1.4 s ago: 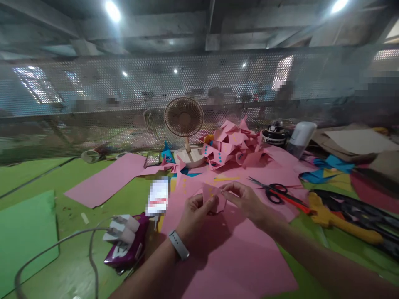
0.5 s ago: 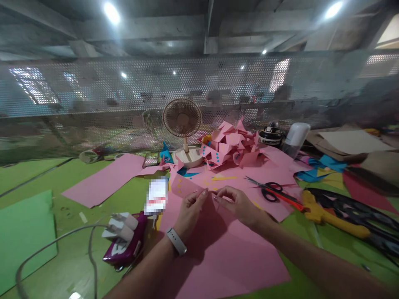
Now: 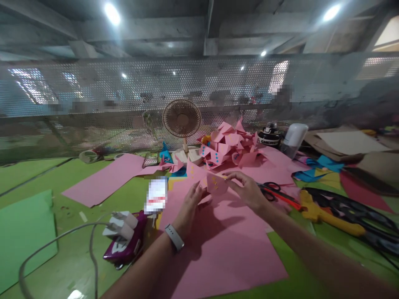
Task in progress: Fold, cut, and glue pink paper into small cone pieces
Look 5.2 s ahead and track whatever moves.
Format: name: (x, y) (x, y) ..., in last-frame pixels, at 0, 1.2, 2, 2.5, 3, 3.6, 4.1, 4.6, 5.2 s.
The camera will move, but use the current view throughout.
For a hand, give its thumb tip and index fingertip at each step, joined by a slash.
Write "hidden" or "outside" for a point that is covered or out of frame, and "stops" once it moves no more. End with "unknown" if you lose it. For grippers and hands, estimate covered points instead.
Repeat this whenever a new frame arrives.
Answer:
small pink paper cutout with yellow marks: (211, 182) (205, 182) (222, 160) (255, 121) hidden hidden hidden hidden hidden
left hand: (201, 185)/(206, 179) (183, 180)/(187, 180) (178, 179)/(185, 178) (183, 178)/(189, 177) (187, 180)/(192, 183) (198, 184)/(201, 189) (201, 186)/(204, 190) (204, 190)/(205, 199) (211, 200)/(212, 204)
right hand: (227, 181)/(226, 181) (224, 184)/(224, 183) (246, 160)/(245, 157) (265, 129)/(266, 128) (245, 193)/(241, 188) (282, 223)/(274, 213) (313, 224)/(304, 218) (302, 217)/(300, 217) (246, 244)/(233, 209)

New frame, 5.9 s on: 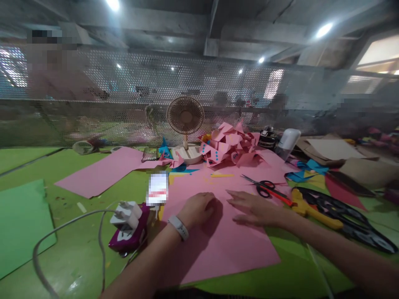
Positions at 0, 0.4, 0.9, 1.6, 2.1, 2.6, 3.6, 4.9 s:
large pink paper sheet: (216, 223) (216, 223) (216, 223) (216, 223) (215, 217) (213, 214) (217, 215) (210, 211)
left hand: (211, 208)/(216, 205) (216, 208)/(218, 204) (215, 209)/(218, 203) (223, 222)/(223, 208) (243, 291)/(238, 230) (228, 237)/(225, 246) (219, 234)/(208, 251) (224, 259)/(227, 219)
right hand: (238, 223)/(226, 202) (264, 262)/(246, 238) (270, 265)/(250, 245) (262, 247)/(253, 247) (263, 251)/(255, 247) (264, 234)/(251, 223) (257, 197)/(245, 207) (248, 242)/(227, 208)

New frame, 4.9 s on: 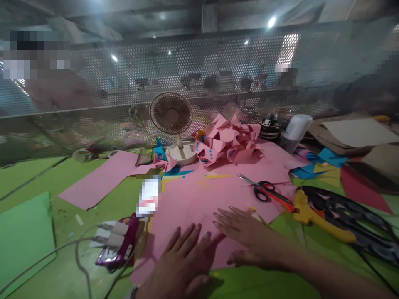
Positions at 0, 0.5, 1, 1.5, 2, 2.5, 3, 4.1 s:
large pink paper sheet: (199, 223) (200, 220) (200, 218) (201, 217) (201, 217) (202, 217) (201, 217) (202, 209)
left hand: (208, 281)/(212, 237) (191, 255)/(199, 224) (187, 248)/(196, 223) (199, 241)/(201, 209) (199, 243)/(201, 210) (199, 241)/(200, 209) (199, 242)/(200, 209) (197, 238)/(200, 206)
right hand: (233, 265)/(215, 223) (234, 268)/(214, 223) (234, 269)/(215, 223) (236, 267)/(215, 224) (235, 267)/(214, 223) (234, 258)/(214, 223) (231, 256)/(213, 224) (240, 257)/(222, 216)

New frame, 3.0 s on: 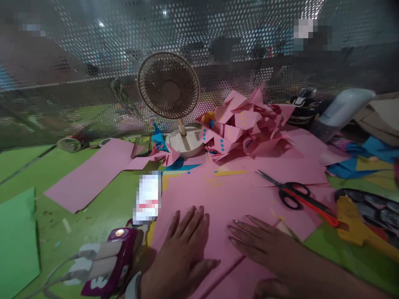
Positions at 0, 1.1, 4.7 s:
large pink paper sheet: (212, 226) (216, 216) (216, 211)
left hand: (212, 263)/(212, 219) (209, 254)/(211, 215) unknown
right hand: (259, 293)/(231, 244) outside/(244, 235) (257, 283)/(266, 225)

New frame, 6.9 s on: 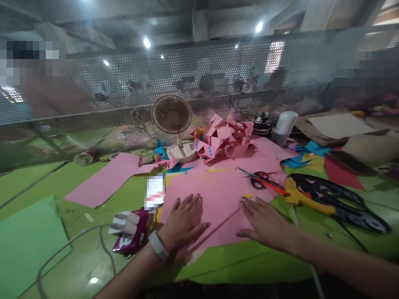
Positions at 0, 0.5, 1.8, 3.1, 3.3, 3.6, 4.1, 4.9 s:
large pink paper sheet: (204, 207) (204, 204) (203, 209) (207, 188) (204, 182) (215, 194) (212, 211) (208, 206)
left hand: (208, 226)/(204, 198) (209, 243)/(204, 199) (180, 273)/(186, 214) (194, 212)/(202, 213) (189, 198)/(194, 198) (198, 206)/(205, 195) (194, 223)/(208, 219) (187, 231)/(197, 228)
right hand: (238, 233)/(241, 204) (242, 218)/(248, 198) (241, 230)/(236, 201) (250, 189)/(254, 192) (246, 196)/(242, 178) (246, 186)/(237, 170) (245, 199)/(235, 198) (255, 231)/(239, 216)

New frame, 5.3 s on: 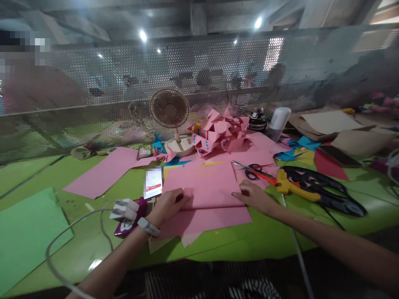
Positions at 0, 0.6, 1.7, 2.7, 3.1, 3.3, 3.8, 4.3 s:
left hand: (189, 195)/(182, 203) (194, 196)/(195, 183) unknown
right hand: (234, 193)/(246, 198) (231, 188)/(239, 191) (233, 190)/(241, 191) (238, 226)/(225, 195) unknown

